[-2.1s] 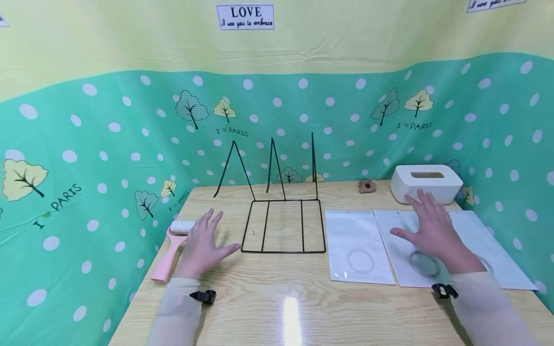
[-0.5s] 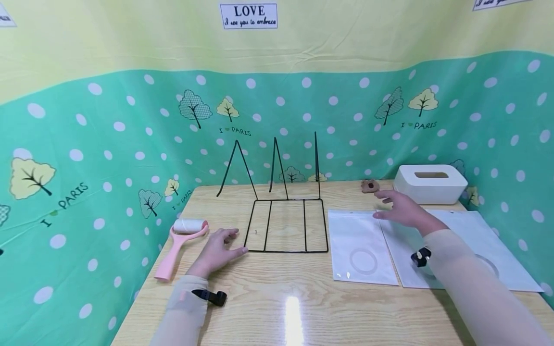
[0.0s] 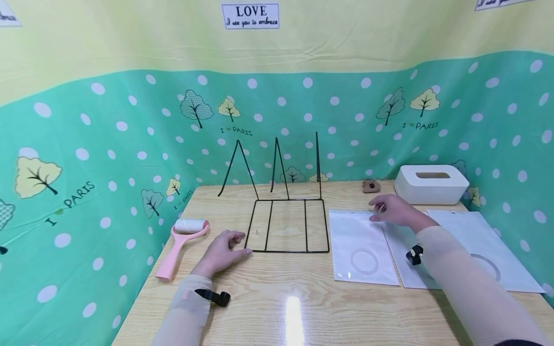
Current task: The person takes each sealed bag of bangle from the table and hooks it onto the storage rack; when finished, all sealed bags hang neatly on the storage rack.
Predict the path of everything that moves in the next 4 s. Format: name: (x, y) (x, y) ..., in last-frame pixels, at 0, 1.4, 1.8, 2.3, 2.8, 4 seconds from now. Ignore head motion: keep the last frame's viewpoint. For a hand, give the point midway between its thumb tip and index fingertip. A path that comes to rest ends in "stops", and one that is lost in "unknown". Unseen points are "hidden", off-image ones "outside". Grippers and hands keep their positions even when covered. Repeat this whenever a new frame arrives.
translucent sealed bag with pale pink bangle: (362, 246) (361, 244) (362, 243) (363, 241) (363, 238) (368, 228)
right hand: (368, 212) (368, 217) (370, 215) (373, 210) (376, 205) (391, 203)

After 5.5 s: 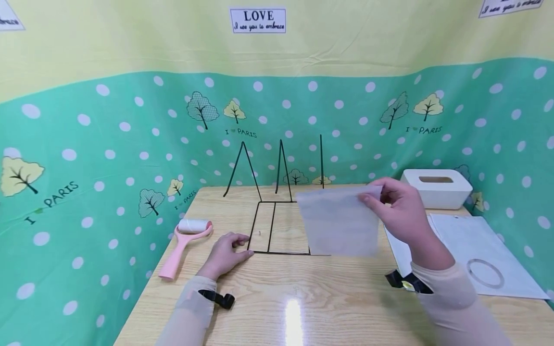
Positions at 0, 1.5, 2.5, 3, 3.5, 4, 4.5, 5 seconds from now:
translucent sealed bag with pale pink bangle: (341, 223) (294, 226) (272, 226) (263, 226) (251, 225) (243, 224) (236, 223) (232, 222)
left hand: (247, 248) (252, 245) (245, 248) (233, 246) (224, 243) (217, 240) (210, 239) (208, 237)
right hand: (361, 196) (311, 203) (286, 204) (279, 210) (269, 210) (262, 208) (255, 208) (251, 207)

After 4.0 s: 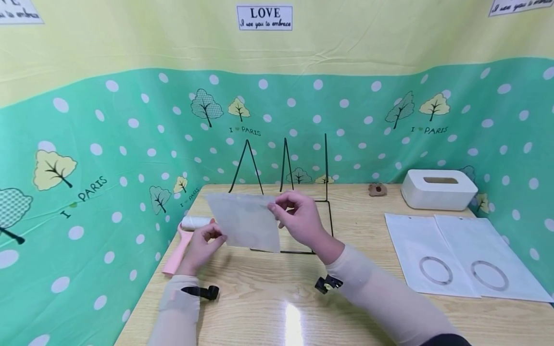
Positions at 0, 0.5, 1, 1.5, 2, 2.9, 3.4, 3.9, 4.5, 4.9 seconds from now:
translucent sealed bag with pale pink bangle: (247, 223) (240, 222) (236, 221) (238, 217) (240, 209) (244, 192) (247, 185) (247, 181) stops
left hand: (221, 238) (214, 237) (211, 235) (212, 233) (214, 225) (219, 207) (221, 199) (223, 195) stops
right hand: (266, 207) (260, 207) (255, 205) (259, 197) (260, 189) (263, 172) (264, 166) (266, 161) stops

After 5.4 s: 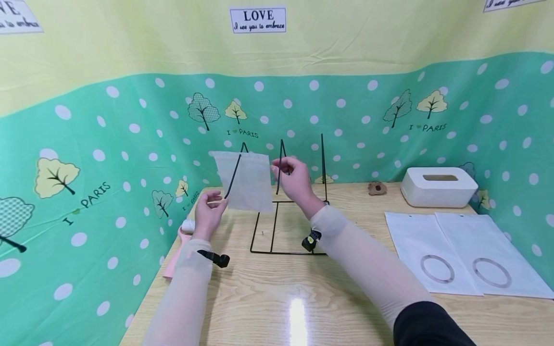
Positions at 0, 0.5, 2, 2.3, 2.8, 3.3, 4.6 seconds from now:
left hand: (219, 196) (221, 202) (243, 231) (246, 236) (249, 242) (251, 246) (251, 246)
right hand: (269, 165) (282, 178) (376, 188) (384, 184) (418, 176) (434, 178) (440, 199)

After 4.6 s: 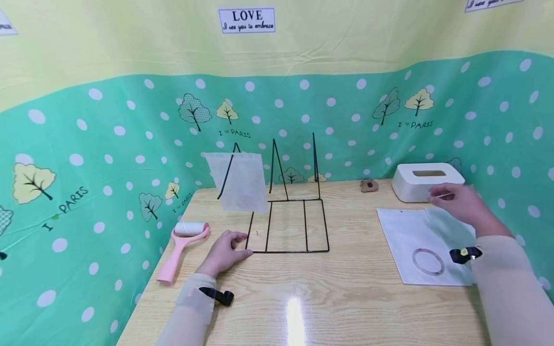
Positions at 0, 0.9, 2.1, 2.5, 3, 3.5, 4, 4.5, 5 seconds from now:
translucent sealed bag with brown bangle: (419, 245) (419, 245) (393, 244) (390, 243) (388, 241) (386, 240) (388, 237) (385, 219) (392, 208)
right hand: (429, 194) (411, 211) (395, 217) (392, 211) (392, 208) (395, 206) (402, 200) (414, 191) (421, 185)

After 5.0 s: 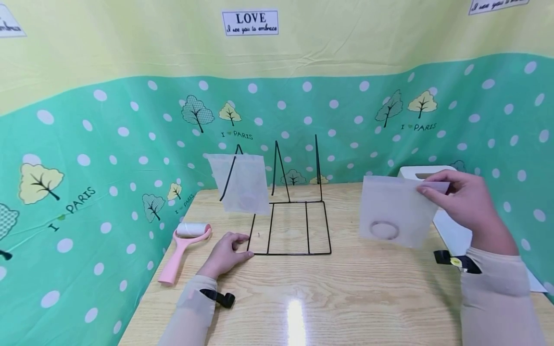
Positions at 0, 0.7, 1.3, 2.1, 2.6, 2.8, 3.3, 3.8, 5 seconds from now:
translucent sealed bag with brown bangle: (399, 210) (397, 212) (384, 215) (361, 217) (342, 221) (337, 221) (319, 222) (310, 222) (291, 223)
left hand: (247, 247) (248, 248) (247, 247) (247, 247) (247, 248) (247, 248) (247, 248) (247, 248) (263, 252)
right hand: (424, 187) (428, 187) (418, 189) (391, 189) (369, 193) (361, 194) (341, 196) (331, 197) (307, 200)

